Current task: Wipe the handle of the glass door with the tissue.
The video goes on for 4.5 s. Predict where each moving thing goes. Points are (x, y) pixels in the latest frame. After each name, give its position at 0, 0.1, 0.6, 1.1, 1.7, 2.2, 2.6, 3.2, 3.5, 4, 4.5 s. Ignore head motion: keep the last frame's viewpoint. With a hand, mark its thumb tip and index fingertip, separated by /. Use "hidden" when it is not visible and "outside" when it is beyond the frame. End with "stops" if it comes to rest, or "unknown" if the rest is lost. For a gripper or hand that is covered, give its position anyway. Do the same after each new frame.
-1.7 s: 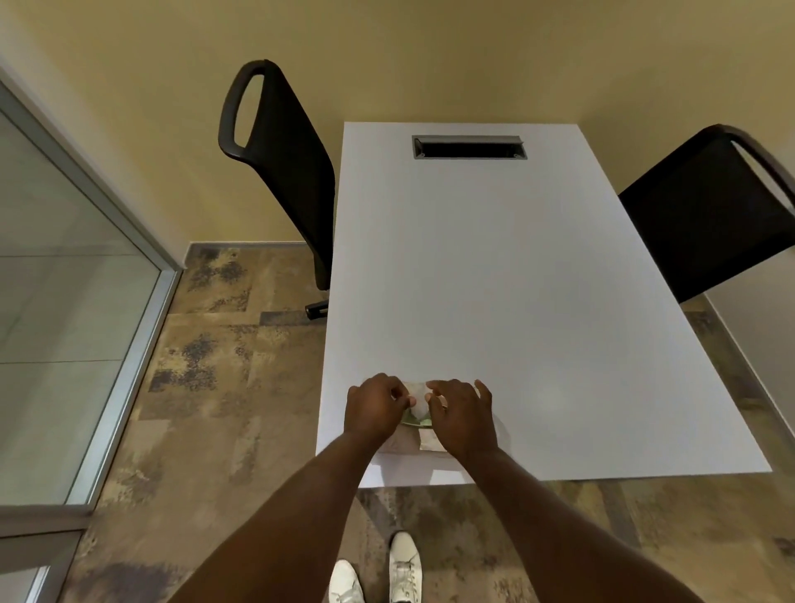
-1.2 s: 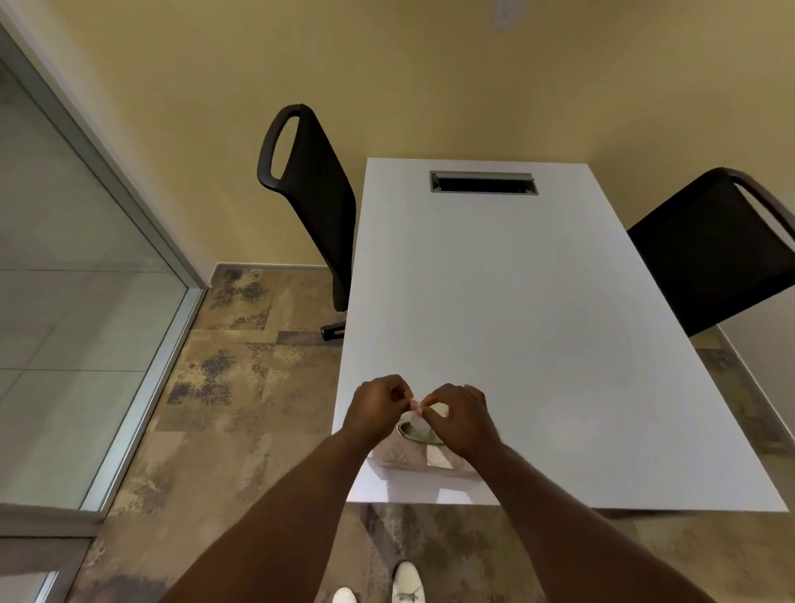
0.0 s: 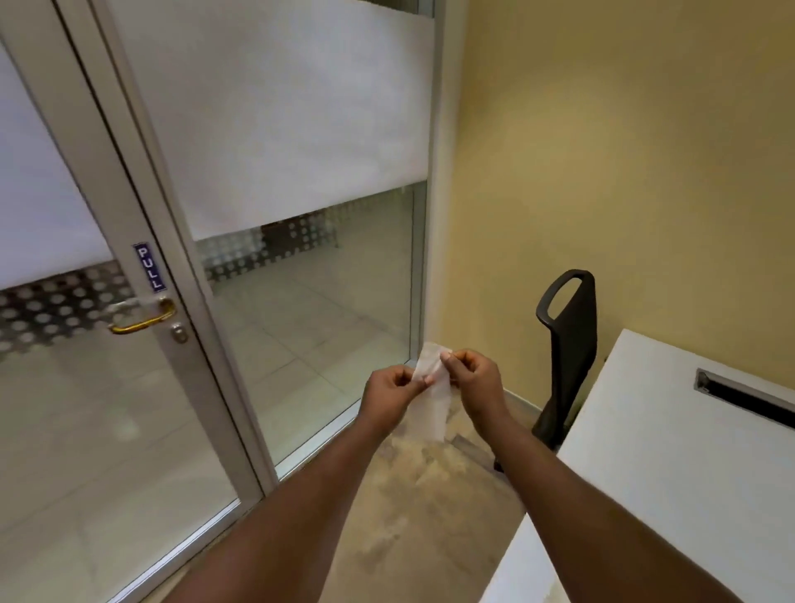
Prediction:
white paper tissue: (431, 388) (395, 369) (218, 324) (129, 309) (135, 259) (149, 263) (146, 261) (179, 261) (169, 288) (150, 296) (165, 295)
left hand: (431, 380)/(424, 391) (394, 366)/(387, 374) (205, 311)/(216, 325) (119, 296)/(128, 288) (102, 254)/(113, 255) (102, 250)/(113, 248) (93, 233)/(97, 233) (64, 234)/(33, 199) stops
right hand: (444, 358)/(443, 375) (410, 341)/(411, 356) (247, 301)/(247, 293) (151, 294)/(147, 295) (163, 256)/(158, 252) (154, 244)/(147, 249) (146, 234)/(133, 254) (184, 263)/(174, 265) (166, 294)/(160, 297) (151, 303)/(151, 306) (172, 299)/(166, 305)

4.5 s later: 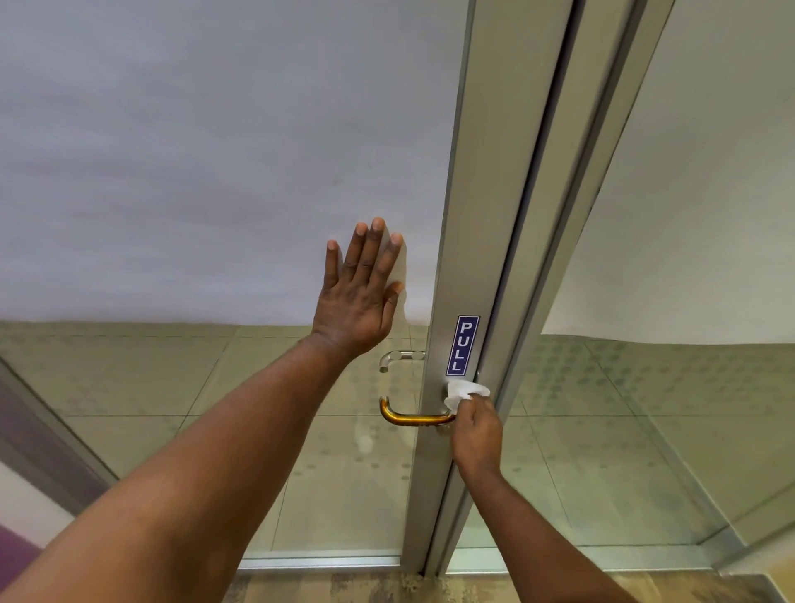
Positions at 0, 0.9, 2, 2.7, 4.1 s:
white paper tissue: (463, 394) (467, 398) (439, 398) (421, 404) (394, 419)
right hand: (469, 403)/(457, 401) (467, 403)/(463, 403) (457, 423)/(440, 404) (443, 434)/(437, 416) (392, 395)/(400, 412)

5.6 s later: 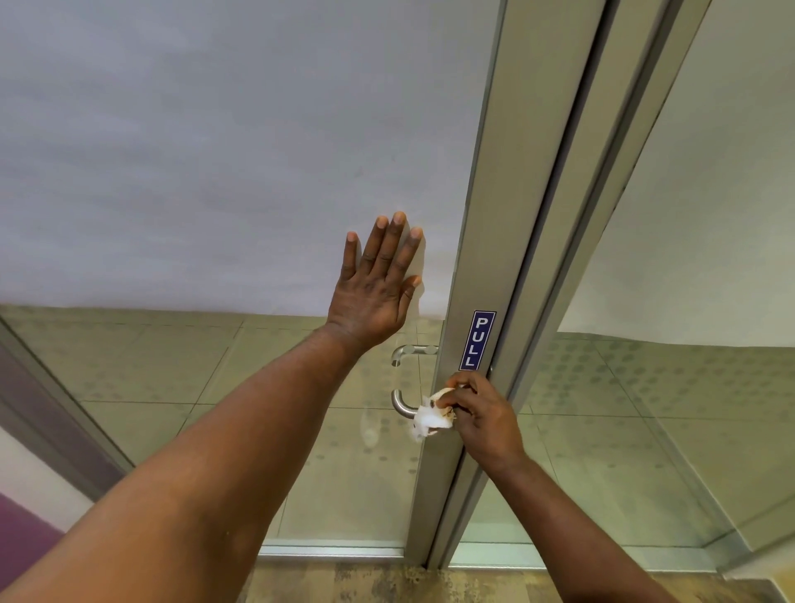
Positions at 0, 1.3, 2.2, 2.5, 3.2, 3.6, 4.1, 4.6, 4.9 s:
white paper tissue: (434, 414) (396, 398) (456, 397) (465, 398) (456, 407) (466, 403) (458, 386) (474, 394) (462, 409)
right hand: (461, 407)/(443, 402) (400, 424)/(392, 409) (459, 424)/(453, 401) (468, 410)/(465, 392) (464, 412)/(459, 399) (472, 398)/(477, 393) (448, 410)/(450, 384) (474, 397)/(470, 385) (472, 412)/(463, 397)

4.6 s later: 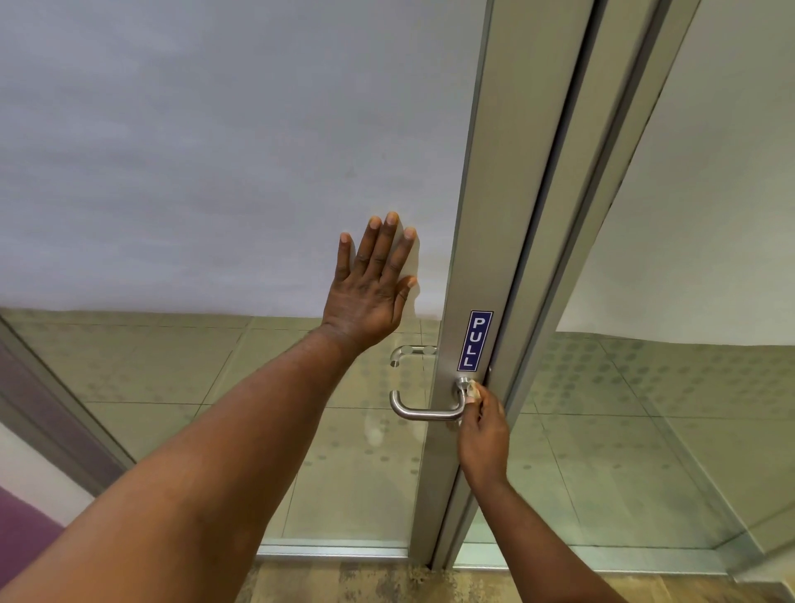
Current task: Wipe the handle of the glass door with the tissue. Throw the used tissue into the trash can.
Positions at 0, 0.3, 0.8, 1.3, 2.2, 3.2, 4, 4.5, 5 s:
white paper tissue: (472, 394) (460, 410) (463, 411) (465, 399) (392, 393) (467, 342) (420, 462) (48, 581) outside
left hand: (406, 274)/(400, 224) (406, 275)/(400, 224) (406, 274)/(400, 224) (406, 274)/(400, 224) (405, 273)/(399, 224) (449, 349)/(444, 301) (404, 454)/(389, 452) (30, 573)/(25, 581) outside
right hand: (472, 397)/(468, 385) (471, 413)/(461, 398) (471, 412)/(462, 395) (465, 425)/(459, 397) (385, 391)/(404, 399) (471, 354)/(488, 344) (441, 468)/(447, 428) (80, 593)/(48, 575) outside

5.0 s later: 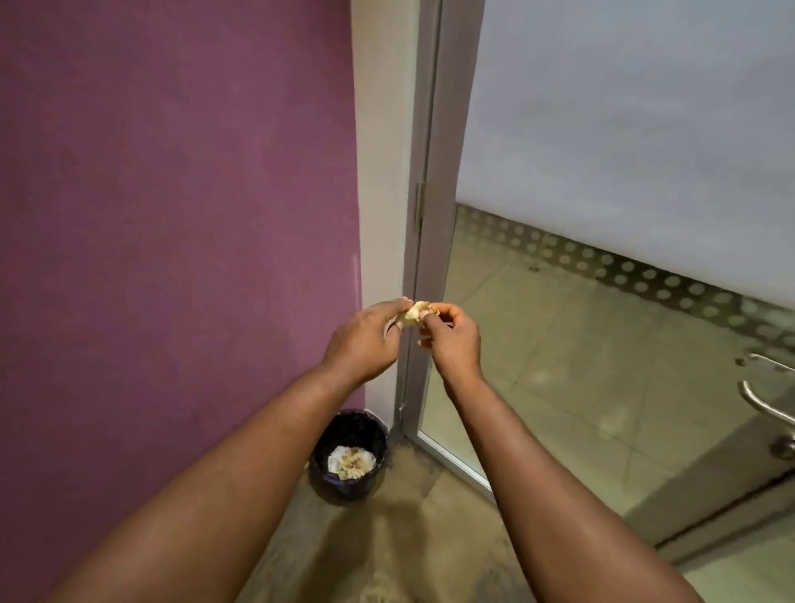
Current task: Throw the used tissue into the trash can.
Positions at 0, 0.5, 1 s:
white paper tissue: (416, 313) (361, 376) (359, 408)
left hand: (394, 326)/(407, 301) (320, 381)/(314, 352) (317, 415)/(313, 392)
right hand: (426, 317)/(423, 313) (362, 371)/(360, 365) (361, 409)/(359, 402)

